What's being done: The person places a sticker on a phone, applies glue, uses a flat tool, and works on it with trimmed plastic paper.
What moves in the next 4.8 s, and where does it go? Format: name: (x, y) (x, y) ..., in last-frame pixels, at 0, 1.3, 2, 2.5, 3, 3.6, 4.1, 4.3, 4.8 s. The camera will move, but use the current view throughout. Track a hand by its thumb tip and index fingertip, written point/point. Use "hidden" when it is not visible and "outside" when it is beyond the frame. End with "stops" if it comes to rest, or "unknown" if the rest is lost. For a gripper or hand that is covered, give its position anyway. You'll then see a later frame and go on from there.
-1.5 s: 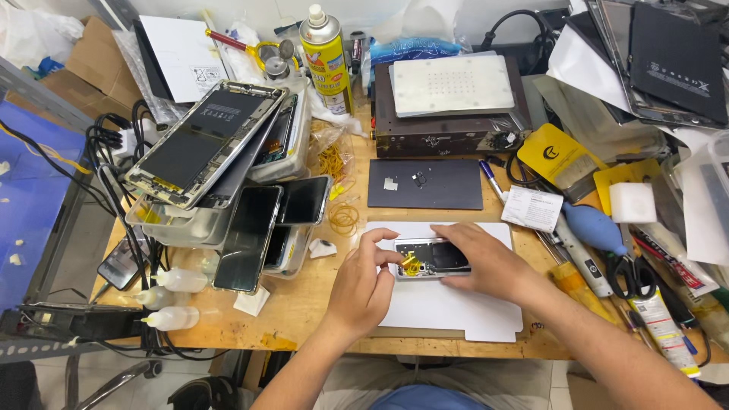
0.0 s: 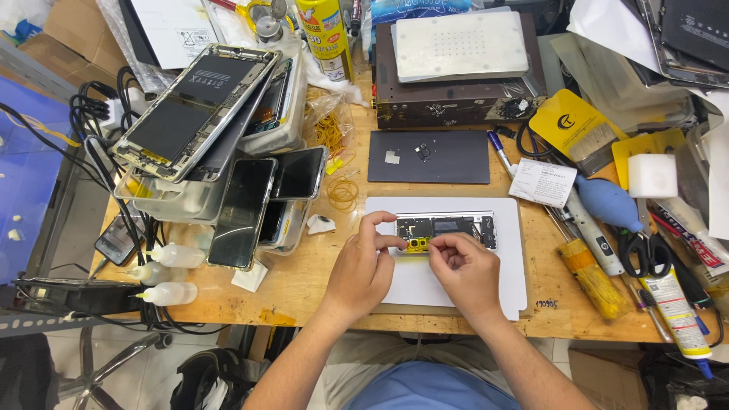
silver-edged foldable phone: (445, 232) (443, 232) (443, 232) (446, 239) (445, 241) (432, 226) (459, 258) stops
yellow tape-wrapped cylindrical tool: (591, 279) (591, 279) (591, 279) (591, 279) (591, 279) (591, 279) (596, 271) (574, 278) (574, 262)
left hand: (380, 256)/(393, 219) (375, 253)/(386, 221) (406, 269)/(398, 228) (403, 252)/(422, 210) (407, 264)/(399, 206) (438, 249)/(422, 202) (449, 303)/(461, 224) (460, 283)/(463, 230) (452, 294)/(455, 223)
right hand: (433, 248)/(434, 244) (398, 290)/(400, 248) (417, 277)/(416, 244) (470, 250)/(473, 226) (469, 274)/(481, 216) (450, 312)/(456, 310) (581, 272)/(597, 265) (552, 283)/(577, 267) (580, 264)/(584, 249)

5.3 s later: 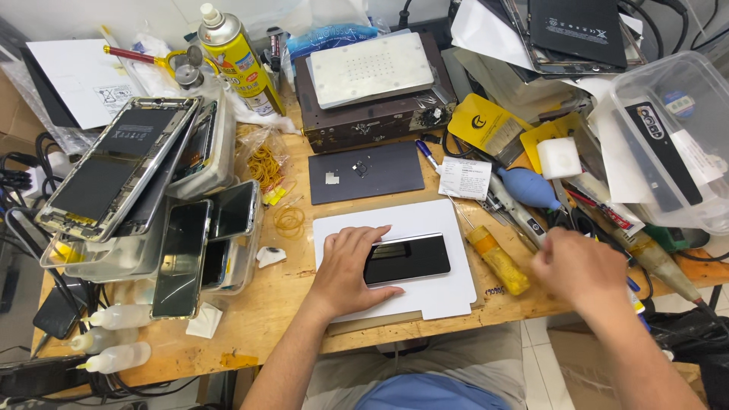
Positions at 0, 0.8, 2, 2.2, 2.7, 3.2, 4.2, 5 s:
silver-edged foldable phone: (406, 260) (407, 259) (407, 258) (400, 257) (389, 260) stops
thin metal flat-tipped tool: hidden (491, 232) (484, 252) (474, 240) (478, 235) (464, 238) (476, 225) (468, 250)
small translucent squeeze bottle with yellow needle tip: (121, 358) (121, 358) (121, 358) (121, 358) (121, 358) (121, 358) (121, 358) (391, 235)
left hand: (397, 294)/(390, 228) (398, 290)/(389, 228) (397, 283)/(389, 230) (393, 284)/(381, 232) (255, 327)/(271, 353) (265, 334)/(248, 328) (91, 361)/(87, 367) (375, 216)/(375, 213)
right hand: (538, 260)/(547, 259) (473, 237)/(474, 236) (462, 251)/(461, 253) (456, 243)/(455, 245) (485, 257)/(485, 248) (483, 249)/(489, 245) (478, 241)/(479, 229) (405, 264)/(403, 224)

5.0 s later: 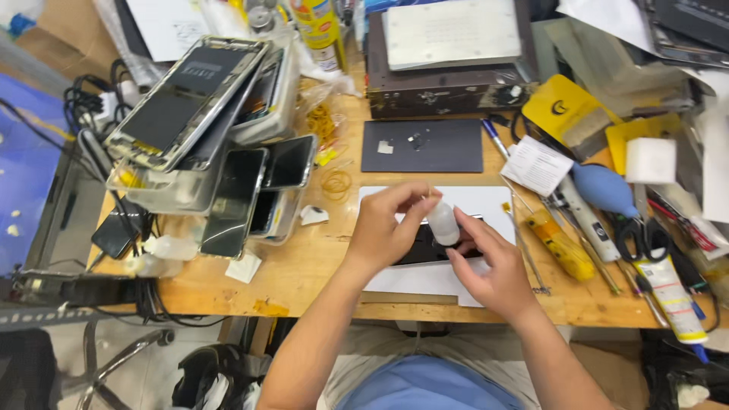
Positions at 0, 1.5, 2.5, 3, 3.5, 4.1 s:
small translucent squeeze bottle with yellow needle tip: (442, 221) (413, 194) (416, 195) (417, 193) (422, 194) (411, 224)
small metal razor blade: hidden hidden (516, 45) (532, 43) (521, 163) (488, 231)
left hand: (436, 198)/(436, 194) (432, 186)/(437, 184) (435, 188)/(439, 181) (434, 189)/(437, 180) (433, 210)/(431, 174) (423, 241)/(422, 207)
right hand: (453, 252)/(459, 212) (516, 57)/(528, 53) (521, 51)/(528, 43) (539, 50)/(544, 45) (524, 165)/(529, 156) (488, 236)/(492, 242)

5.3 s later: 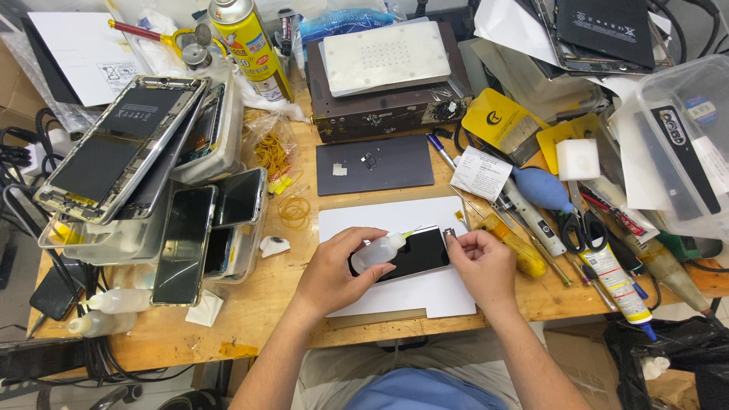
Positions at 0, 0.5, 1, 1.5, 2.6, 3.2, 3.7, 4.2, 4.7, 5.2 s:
small translucent squeeze bottle with yellow needle tip: (377, 252) (371, 251) (379, 257) (402, 264) (350, 208) (299, 202) (297, 202) (303, 200) stops
left hand: (390, 265)/(386, 231) (383, 265)/(380, 231) (390, 270)/(391, 237) (407, 273)/(413, 248) (362, 218)/(348, 186) (311, 205)/(289, 190) (309, 205)/(284, 191) (318, 204)/(292, 189) (316, 211)/(273, 190) (412, 285)/(394, 228)

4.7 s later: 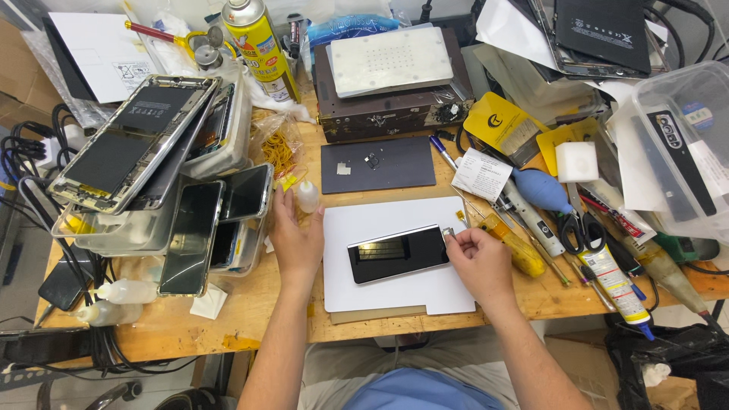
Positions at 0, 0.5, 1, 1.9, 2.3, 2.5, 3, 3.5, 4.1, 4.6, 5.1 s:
small translucent squeeze bottle with yellow needle tip: (308, 197) (308, 197) (308, 197) (308, 197) (308, 197) (308, 197) (308, 197) (308, 197) (306, 196) (369, 225) (381, 218)
small metal razor blade: (448, 233) (451, 235) (445, 232) (445, 241) (424, 211) (420, 214) stops
left hand: (321, 208)/(280, 188) (413, 282)/(396, 226) (411, 277)/(396, 223) (416, 252)/(371, 196) (403, 249)/(358, 205) (412, 301)/(370, 242) (420, 317)/(379, 244) (416, 312)/(379, 243) (325, 205)/(279, 185) (368, 236)/(373, 212) (378, 224)/(389, 210)
right hand: (450, 241)/(454, 247) (453, 244)/(454, 250) (448, 238)/(452, 246) (447, 241)/(446, 250) (425, 213)/(427, 219) (419, 212)/(423, 224) (419, 213)/(422, 224) (417, 215)/(424, 226) (418, 217)/(423, 221) stops

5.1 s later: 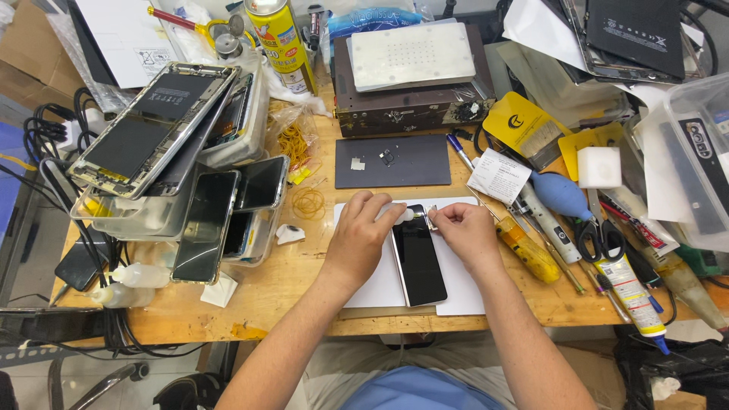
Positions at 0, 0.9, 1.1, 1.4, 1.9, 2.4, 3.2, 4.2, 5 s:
small translucent squeeze bottle with yellow needle tip: (394, 215) (309, 219) stops
left hand: (391, 222)/(403, 208) (359, 254)/(329, 240) (440, 307)/(402, 245) (442, 306)/(397, 242) (436, 306)/(391, 220) (411, 316)/(409, 217) (410, 294)/(395, 199) (412, 286)/(395, 199) (410, 287)/(397, 199)
right hand: (429, 213)/(432, 217) (430, 213)/(435, 225) (431, 216)/(435, 227) (431, 224)/(437, 234) (433, 226)/(437, 230) (432, 226)/(438, 232) (435, 235)/(440, 241) (431, 215)/(433, 219) (428, 215)/(430, 218)

